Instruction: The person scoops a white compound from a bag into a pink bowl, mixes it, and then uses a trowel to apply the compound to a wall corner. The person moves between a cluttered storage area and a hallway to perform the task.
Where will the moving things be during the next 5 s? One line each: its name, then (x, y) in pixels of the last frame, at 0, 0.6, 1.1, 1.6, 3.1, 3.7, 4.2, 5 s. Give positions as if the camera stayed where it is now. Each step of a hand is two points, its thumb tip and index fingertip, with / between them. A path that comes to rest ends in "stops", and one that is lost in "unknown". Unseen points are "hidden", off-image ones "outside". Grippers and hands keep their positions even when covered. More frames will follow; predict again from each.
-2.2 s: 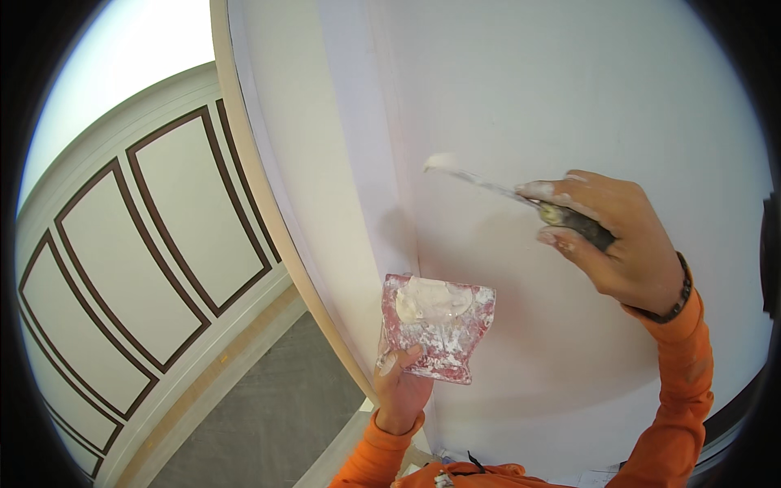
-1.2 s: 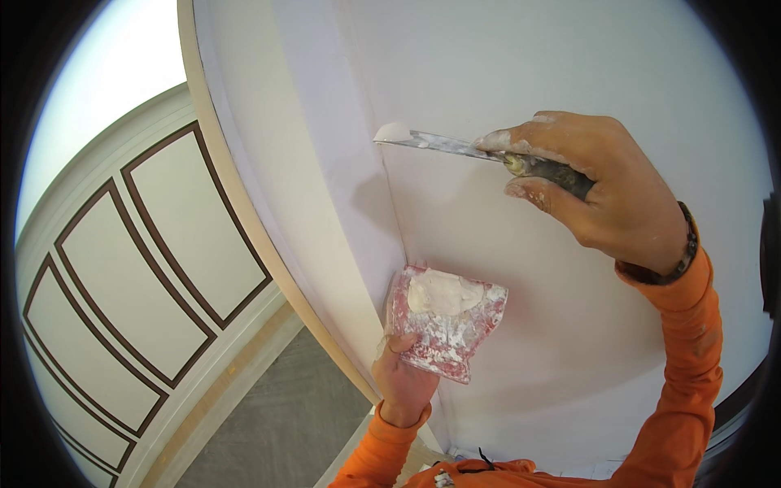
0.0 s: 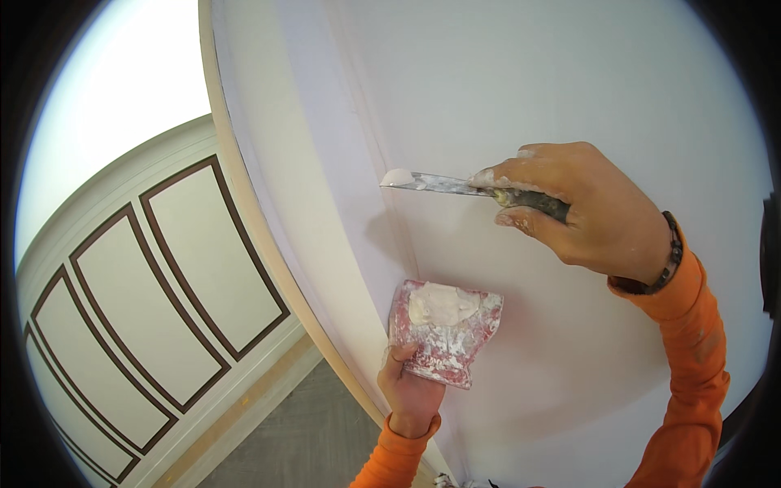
metal putty knife with dark handle: (481, 192) (392, 55) (401, 81) (408, 129) (434, 174) (431, 75) outside outside
red plastic scraper with putty: (444, 331) (445, 324) (447, 323) (443, 319) (441, 314) (441, 313) (446, 305) (449, 313)
left hand: (407, 345)/(420, 308) (407, 338)/(422, 303) (409, 337)/(423, 298) (406, 332)/(419, 294) (403, 327)/(417, 287) (405, 331)/(415, 289) (409, 319)/(420, 283) (409, 326)/(425, 289)
right hand: (516, 215)/(498, 187) (425, 69)/(422, 56) (427, 93)/(426, 74) (436, 145)/(432, 121) (472, 199)/(464, 182) (457, 100)/(452, 78) outside outside

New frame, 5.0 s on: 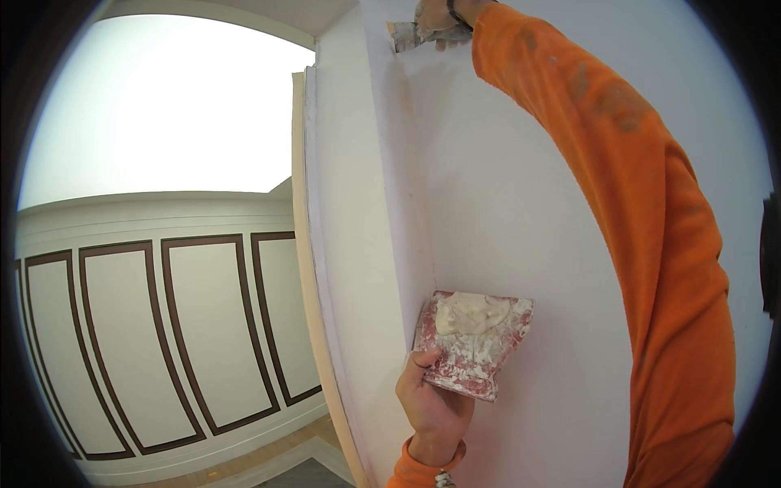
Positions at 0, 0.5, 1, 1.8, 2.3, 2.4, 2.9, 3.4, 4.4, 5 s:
metal putty knife with dark handle: (421, 34) (411, 30) (580, 109) (544, 355) (546, 390) (547, 390) (547, 392) (536, 392) (580, 398) (585, 413)
red plastic scraper with putty: (471, 342) (474, 343) (486, 358) (478, 414) (477, 406) (477, 409) (460, 419) (469, 426) (495, 442) (507, 437)
left hand: (430, 351)/(448, 321) (426, 349)/(445, 320) (447, 355)/(474, 331) (437, 406)/(464, 388) (431, 398)/(458, 378) (429, 401)/(457, 383) (426, 409)/(451, 396) (432, 421)/(446, 402) (465, 435)/(465, 431) (487, 419)/(499, 424)
right hand: (422, 34)/(432, 40) (427, 13)/(440, 20) (542, 94)/(537, 89) (560, 365)/(542, 341) (560, 392)/(545, 375) (564, 392)/(547, 377) (571, 393)/(553, 381) (540, 410)/(541, 396) (601, 402)/(573, 385) (608, 410)/(574, 403)

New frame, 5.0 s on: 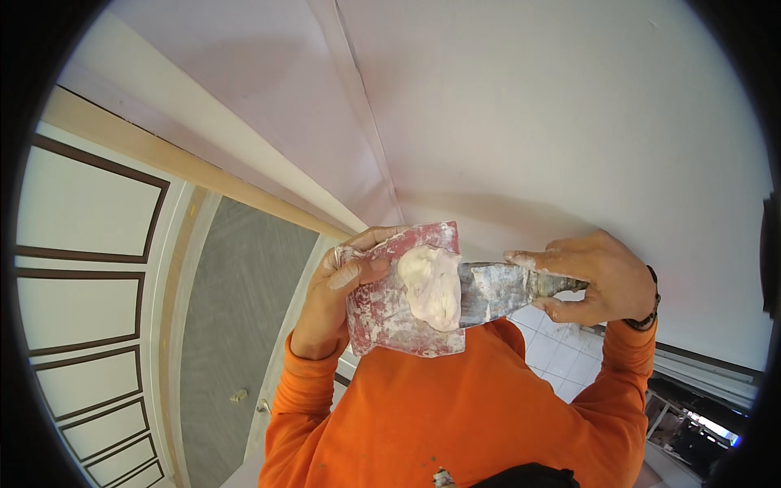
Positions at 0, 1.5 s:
metal putty knife with dark handle: (522, 285) (634, 280)
red plastic scraper with putty: (406, 290) (434, 233)
left hand: (380, 266)/(407, 235) (373, 264)/(388, 189)
right hand: (547, 303)/(517, 261) (636, 315)/(663, 259)

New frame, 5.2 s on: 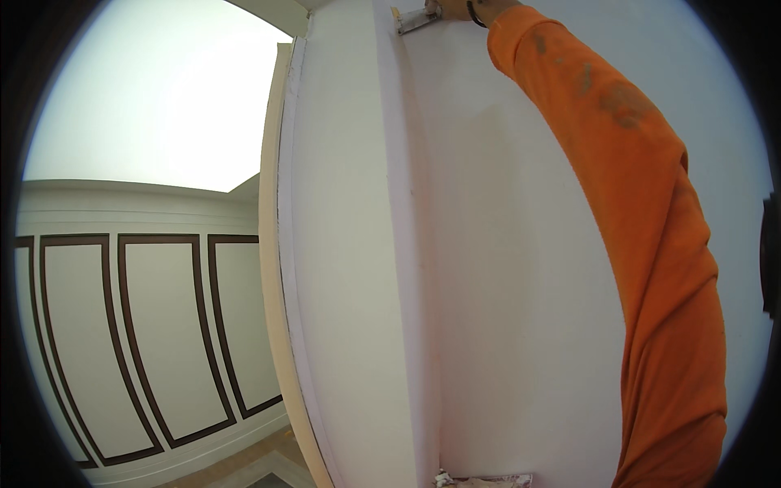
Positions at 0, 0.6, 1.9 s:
metal putty knife with dark handle: (426, 16) (422, 14) (410, 7)
red plastic scraper with putty: (488, 482) outside outside
right hand: (440, 6)/(443, 8) outside/(431, 0) outside

